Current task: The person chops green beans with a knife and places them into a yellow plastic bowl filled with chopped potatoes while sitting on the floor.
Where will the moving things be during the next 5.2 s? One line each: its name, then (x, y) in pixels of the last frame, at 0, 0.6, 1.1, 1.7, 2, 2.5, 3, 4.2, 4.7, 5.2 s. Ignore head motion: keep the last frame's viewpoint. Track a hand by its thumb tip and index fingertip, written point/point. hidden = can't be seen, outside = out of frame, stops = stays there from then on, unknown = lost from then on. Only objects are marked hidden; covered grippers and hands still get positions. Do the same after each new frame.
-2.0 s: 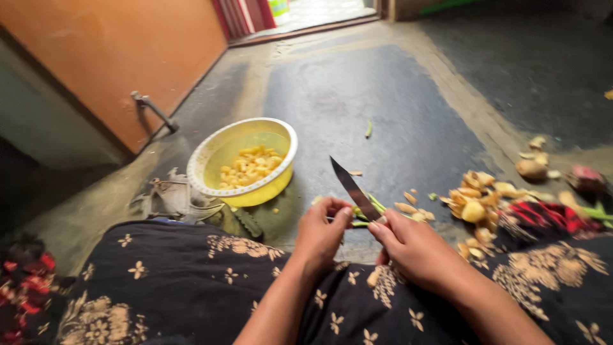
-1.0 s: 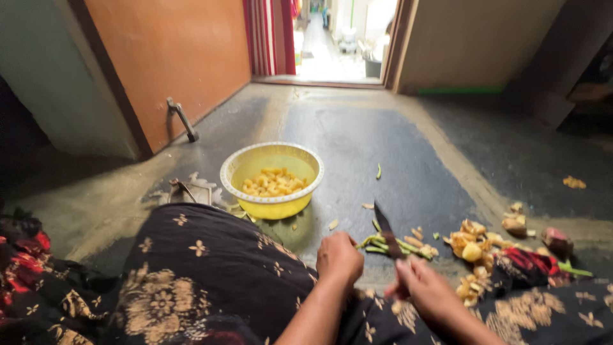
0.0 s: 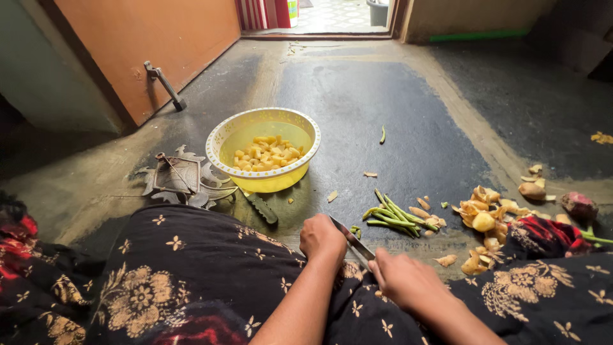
knife with orange handle: (362, 250) (368, 239) (365, 233) (378, 206) (419, 207) (427, 211) (406, 194) (387, 208) (395, 191) (427, 190)
small bunch of green beans: hidden hidden (346, 230) (351, 227) (361, 226) hidden hidden hidden hidden hidden
long green bean: hidden hidden hidden hidden hidden (399, 216) (370, 191) (329, 202) (342, 193) (351, 180)
left hand: (344, 234)/(340, 235) (330, 227)/(333, 228) (345, 236)/(337, 227) (351, 231)/(333, 217) (349, 218)/(343, 205) (384, 222)/(386, 211) (360, 194)/(356, 192) (316, 208)/(314, 214) (335, 199)/(329, 197) (345, 187)/(344, 187)
right hand: (373, 264)/(387, 268) (375, 260)/(391, 263) (373, 251)/(389, 259) (380, 225)/(367, 231) (414, 216)/(400, 226) (422, 218)/(407, 225) (405, 205)/(388, 213) (386, 214)/(374, 226) (392, 196)/(375, 209) (422, 198)/(410, 199)

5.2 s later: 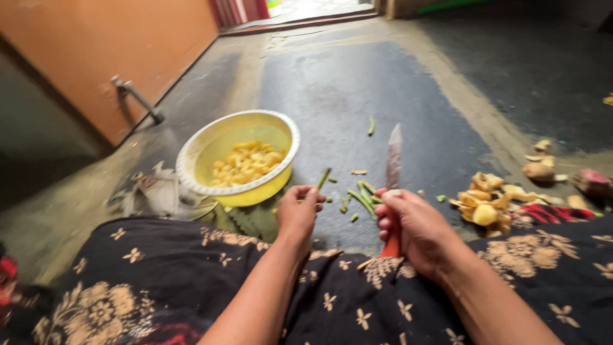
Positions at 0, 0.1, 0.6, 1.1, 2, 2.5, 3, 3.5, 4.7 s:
knife with orange handle: (392, 185) (389, 187) (362, 197) (343, 206) (371, 232) (347, 229) (342, 241) stops
long green bean: (322, 181) (321, 182) (342, 199) (325, 195) (295, 217) (318, 229) stops
left hand: (316, 189)/(316, 189) (316, 189)/(317, 191) (319, 208)/(316, 201) (315, 206)/(314, 196) (307, 236)/(305, 234) (297, 231)/(296, 232) (308, 237)/(296, 237) (313, 242)/(297, 239) (308, 234)/(308, 231)
right hand: (387, 194)/(377, 197) (390, 197)/(383, 208) (372, 211)/(368, 198) (355, 221)/(349, 210) (370, 239)/(369, 243) (357, 238)/(365, 243) (353, 251)/(362, 250) (350, 252)/(357, 249) (345, 260)/(359, 260)

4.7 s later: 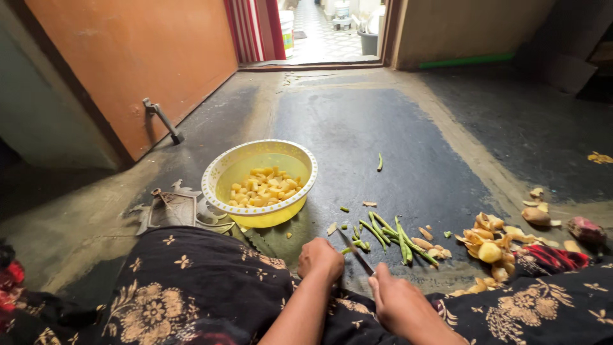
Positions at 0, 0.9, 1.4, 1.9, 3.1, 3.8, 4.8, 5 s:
knife with orange handle: (364, 262) (361, 265) (356, 269) (376, 244) (369, 273) (438, 210) (417, 218) (378, 235)
left hand: (335, 254)/(333, 251) (348, 260)/(334, 254) (334, 255)/(326, 250) (303, 236)/(298, 244) (335, 229)/(334, 230) (346, 230)/(344, 233) (362, 231)/(363, 237) (368, 230)/(373, 233)
right hand: (371, 280)/(383, 281) (371, 283)/(383, 284) (384, 294)/(378, 278) (381, 261)/(393, 265) (379, 283)/(386, 288) (441, 242)/(437, 233) (418, 240)/(418, 245) (380, 255)/(384, 265)

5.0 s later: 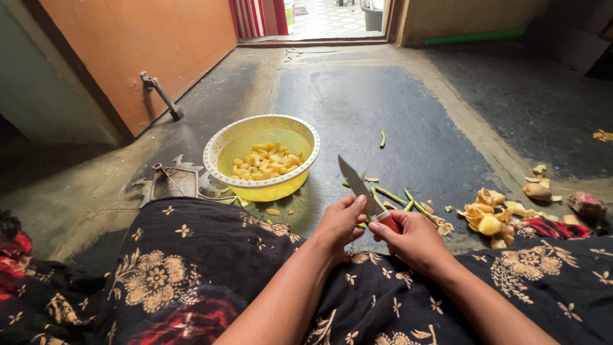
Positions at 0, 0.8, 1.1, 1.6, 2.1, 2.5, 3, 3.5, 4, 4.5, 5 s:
knife with orange handle: (372, 203) (360, 232) (357, 236) (360, 228) (369, 225) (361, 229) (358, 241) (355, 238) (354, 236) (355, 240) (358, 227)
green bean: (364, 225) (344, 222) (337, 229) (319, 217) (319, 200) (344, 226) (340, 230) (339, 229) (338, 227) (341, 226) (344, 225)
left hand: (362, 199)/(367, 203) (312, 223)/(314, 223) (311, 223)/(314, 225) (314, 220)/(299, 218) (314, 204)/(312, 211) (322, 231)/(322, 228) (331, 241)/(320, 235) (322, 228)/(322, 225) (331, 229)/(325, 227) (333, 238)/(331, 239) (326, 222)/(330, 220)
right hand: (374, 223)/(377, 233) (370, 243)/(380, 245) (373, 253)/(378, 248) (372, 244)/(382, 243) (376, 237)/(386, 243) (371, 242)/(384, 247) (369, 253)/(378, 253) (365, 251)/(375, 253) (363, 249)/(374, 252) (373, 256)/(377, 253) (367, 241)/(381, 244)

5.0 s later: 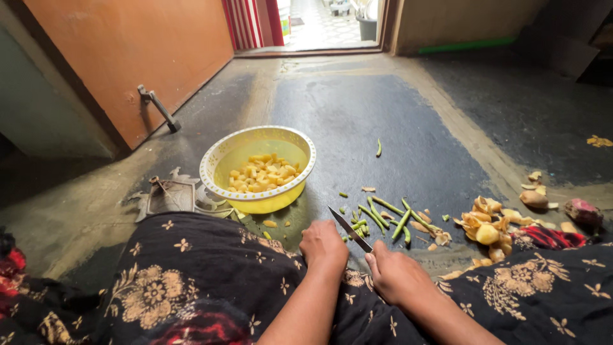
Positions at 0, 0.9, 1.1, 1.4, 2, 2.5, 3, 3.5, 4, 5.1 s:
knife with orange handle: (360, 241) (354, 246) (357, 256) (359, 252) (359, 252) (357, 256) (357, 257) (359, 251) (357, 257) (371, 238)
left hand: (328, 235)/(331, 233) (333, 244)/(326, 240) (326, 237)/(326, 235) (334, 237)/(328, 233) (325, 235)/(327, 237) (340, 250)/(330, 240) (321, 234)/(325, 235) (332, 239)/(324, 236) (322, 233)/(321, 232) (303, 225)/(306, 228)
right hand: (369, 255)/(383, 258) (363, 259)/(375, 260) (366, 267)/(376, 267) (371, 266)/(377, 263) (365, 262)/(378, 263) (371, 271)/(376, 268) (371, 272)/(377, 269) (368, 265)/(381, 265) (367, 271)/(376, 271) (380, 248)/(391, 254)

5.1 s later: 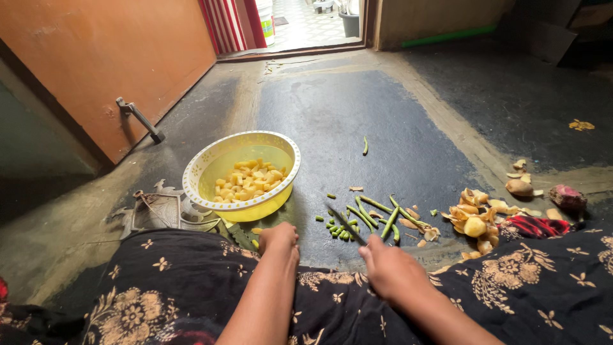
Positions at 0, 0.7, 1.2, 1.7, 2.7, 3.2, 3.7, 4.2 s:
knife with orange handle: (356, 237) (383, 227) (389, 200) (368, 220) (350, 227) (364, 222) (362, 229) (342, 255)
green bean: hidden hidden (350, 224) (311, 239) (321, 238) (297, 220) hidden hidden
left hand: (289, 227)/(293, 230) (303, 215)/(303, 214) (345, 212)/(349, 223) (300, 241)/(294, 238) (312, 236)/(292, 228) (298, 229)/(293, 224) (307, 234)/(295, 224) (315, 246)/(314, 241)
right hand: (366, 247)/(377, 252) (383, 234)/(388, 230) (388, 219)/(386, 223) (377, 228)/(373, 239) (357, 244)/(369, 249) (369, 234)/(376, 244) (368, 240)/(371, 250) (353, 271)/(361, 268)

